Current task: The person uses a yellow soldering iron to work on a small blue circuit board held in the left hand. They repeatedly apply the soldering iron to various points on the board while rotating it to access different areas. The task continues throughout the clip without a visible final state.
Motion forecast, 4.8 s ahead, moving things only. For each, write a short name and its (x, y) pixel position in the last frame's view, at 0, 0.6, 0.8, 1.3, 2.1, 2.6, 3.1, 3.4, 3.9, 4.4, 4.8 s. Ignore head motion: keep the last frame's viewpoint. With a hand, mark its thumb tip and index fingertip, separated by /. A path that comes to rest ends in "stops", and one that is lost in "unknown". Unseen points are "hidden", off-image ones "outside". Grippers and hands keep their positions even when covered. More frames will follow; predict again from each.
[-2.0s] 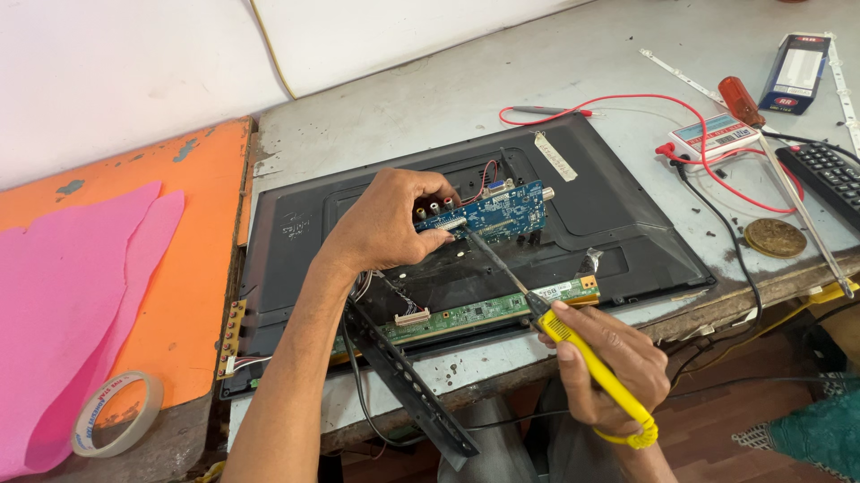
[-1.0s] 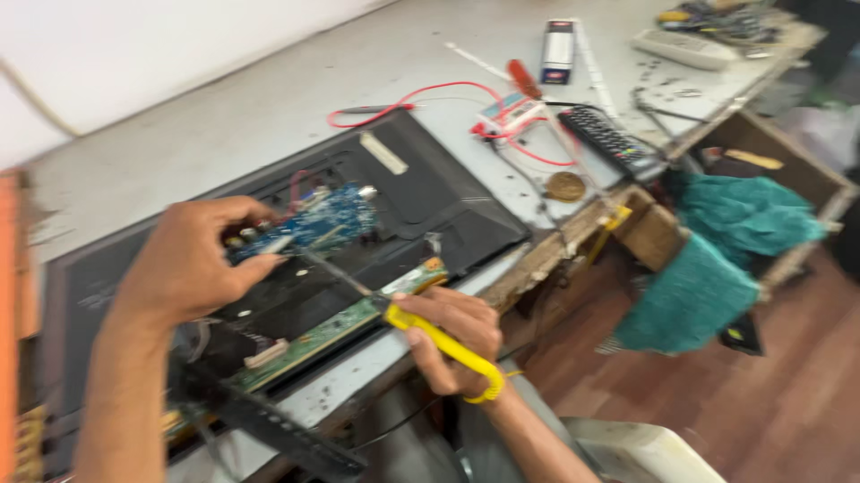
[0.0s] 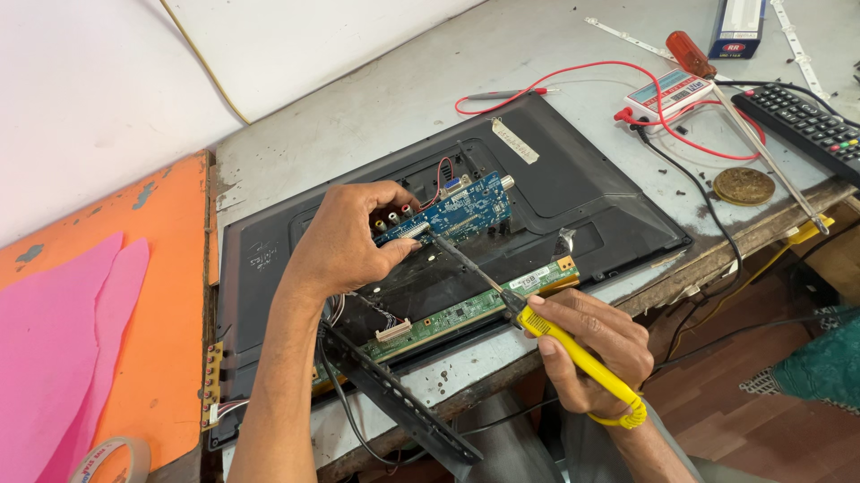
yellow soldering iron: (536, 325) (533, 329) (531, 330) (531, 329) (513, 342) stops
right hand: (543, 329)/(538, 293) (540, 333)/(538, 295) (540, 333)/(537, 297) (540, 333)/(537, 297) (519, 341)/(523, 312) (515, 344)/(519, 311) (513, 345)/(517, 312) (516, 344)/(517, 311) (520, 344)/(519, 312) stops

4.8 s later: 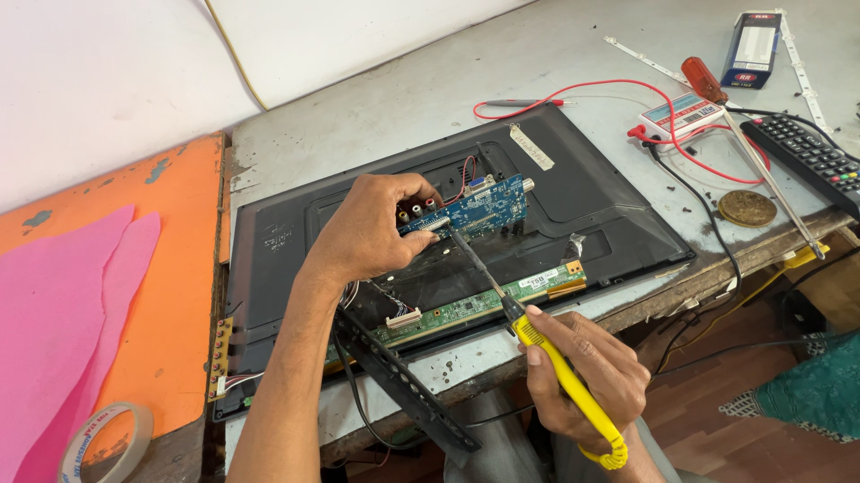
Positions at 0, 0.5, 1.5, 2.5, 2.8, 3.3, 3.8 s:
yellow soldering iron: (528, 331) (529, 331) (530, 330) (529, 332) (529, 331) (529, 331) (554, 338)
right hand: (542, 334)/(544, 300) (542, 334)/(543, 301) (544, 333)/(544, 299) (543, 333)/(542, 299) (545, 333)/(544, 299) (544, 334)/(544, 299) (564, 338)/(567, 303)

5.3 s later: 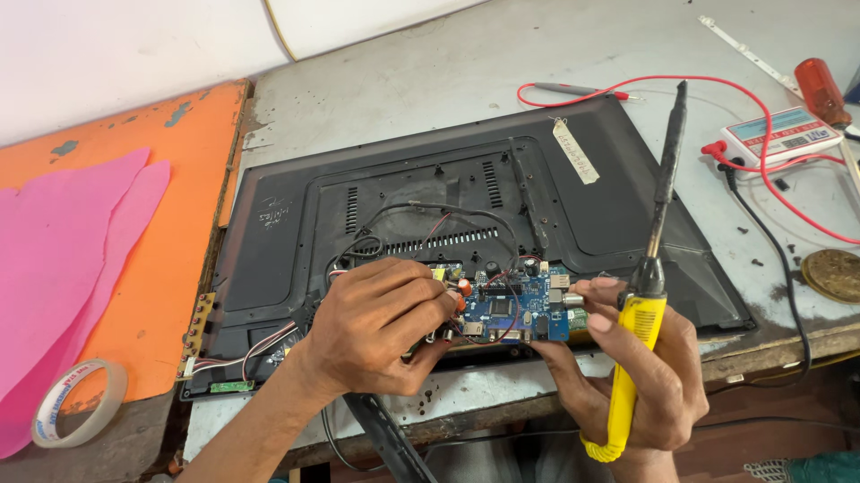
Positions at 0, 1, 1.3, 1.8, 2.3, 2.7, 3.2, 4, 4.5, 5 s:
yellow soldering iron: (642, 315) (634, 306) (636, 309) (635, 308) (755, 327) outside outside (797, 471) (589, 414) (575, 406)
small blue circuit board: (481, 305) (473, 304) (472, 305) (472, 303) (483, 261) (487, 232) (486, 236) (496, 248) stops
left hand: (443, 336)/(447, 312) (451, 346)/(432, 325) (451, 344)/(440, 318) (440, 333)/(443, 307) (468, 291)/(472, 246) (462, 254)/(461, 214) (453, 261)/(466, 218) (456, 272)/(466, 228) (455, 274)/(466, 236) (454, 273)/(469, 238)
right hand: (535, 326)/(601, 313) (529, 323)/(592, 311) (531, 322)/(592, 314) (530, 325)/(591, 317) (679, 343)/(711, 310) outside outside outside/(833, 460) (587, 422)/(604, 392) (569, 415)/(586, 382)

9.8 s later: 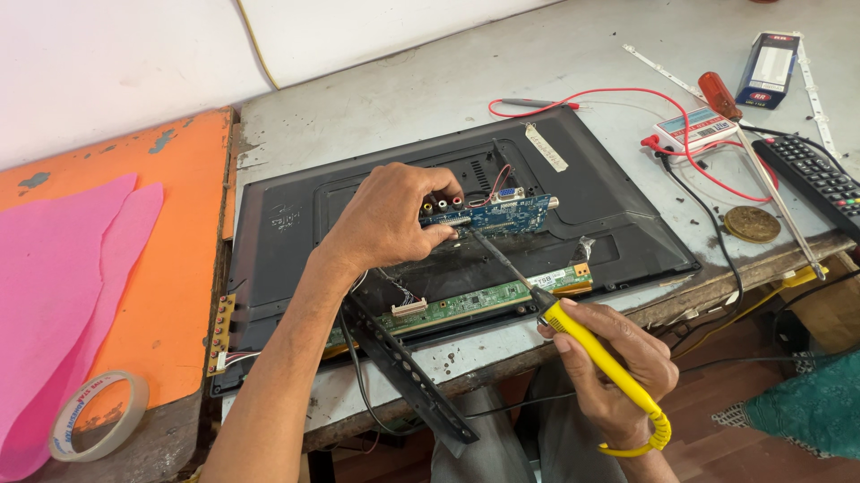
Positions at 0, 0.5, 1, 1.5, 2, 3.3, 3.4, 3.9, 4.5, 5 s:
yellow soldering iron: (560, 318) (560, 317) (561, 317) (560, 318) (562, 317) (588, 228) (591, 231) (601, 241) stops
small blue circuit board: (485, 216) (485, 215) (486, 215) (484, 216) (485, 216) (490, 252) stops
left hand: (453, 241)/(455, 209) (454, 239)/(457, 207) (455, 237)/(460, 206) (452, 240)/(457, 207) (453, 240)/(457, 208) (449, 266)/(461, 256) (451, 269)/(463, 256) (447, 270)/(466, 251) (449, 278)/(464, 251) (453, 280)/(466, 251)
right hand: (559, 326)/(568, 297) (561, 326)/(569, 298) (561, 324)/(569, 296) (562, 326)/(570, 299) (563, 325)/(571, 298) (526, 279)/(571, 233) (526, 275)/(573, 231) (533, 280)/(580, 240) stops

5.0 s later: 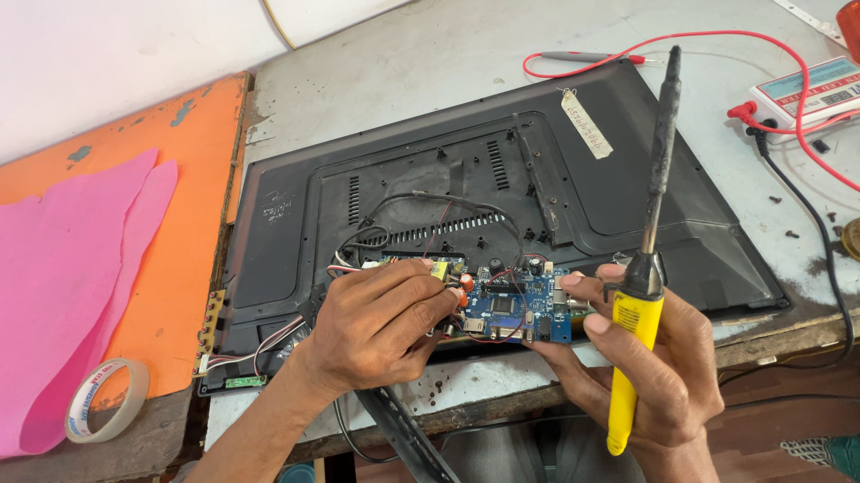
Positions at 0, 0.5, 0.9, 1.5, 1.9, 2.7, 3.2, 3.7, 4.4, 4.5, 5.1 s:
yellow soldering iron: (638, 311) (639, 310) (638, 298) (623, 283) (621, 281) (648, 274) (638, 206) (649, 207) (643, 244) (644, 246) (625, 249)
small blue circuit board: (481, 302) (482, 299) (481, 295) (479, 298) (481, 298) (468, 298) (452, 267) (458, 264) (446, 279) stops
left hand: (441, 323)/(453, 296) (436, 331)/(454, 297) (449, 347)/(456, 293) (452, 350)/(462, 292) (461, 356)/(462, 295) (436, 328)/(432, 307) (455, 343)/(447, 303) (455, 340)/(426, 233) (420, 337)/(421, 268) (422, 339)/(424, 269) (431, 317)/(410, 294)
right hand: (538, 336)/(599, 317) (539, 333)/(600, 316) (537, 326)/(604, 312) (539, 319)/(589, 296) (541, 319)/(588, 294) (515, 334)/(624, 281) (527, 275)/(629, 232) (537, 282)/(642, 228) (480, 318)/(620, 270) (479, 319)/(620, 271) (489, 322)/(599, 270)

